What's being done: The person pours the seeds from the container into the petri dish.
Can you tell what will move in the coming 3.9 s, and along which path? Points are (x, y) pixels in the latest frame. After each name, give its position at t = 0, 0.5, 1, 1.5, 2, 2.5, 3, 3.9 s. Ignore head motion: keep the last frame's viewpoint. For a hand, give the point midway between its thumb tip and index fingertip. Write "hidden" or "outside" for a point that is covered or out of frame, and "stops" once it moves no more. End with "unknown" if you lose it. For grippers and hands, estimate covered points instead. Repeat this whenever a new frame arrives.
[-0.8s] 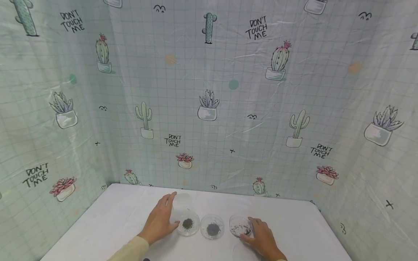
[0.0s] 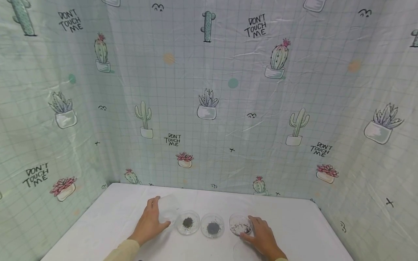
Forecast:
clear petri dish lid: (245, 252) (245, 252) (245, 252) (245, 252) (245, 252) (245, 252) (241, 250) (231, 227)
left hand: (163, 210) (159, 214) (177, 211) (203, 221) (227, 246) outside (241, 258) (230, 230)

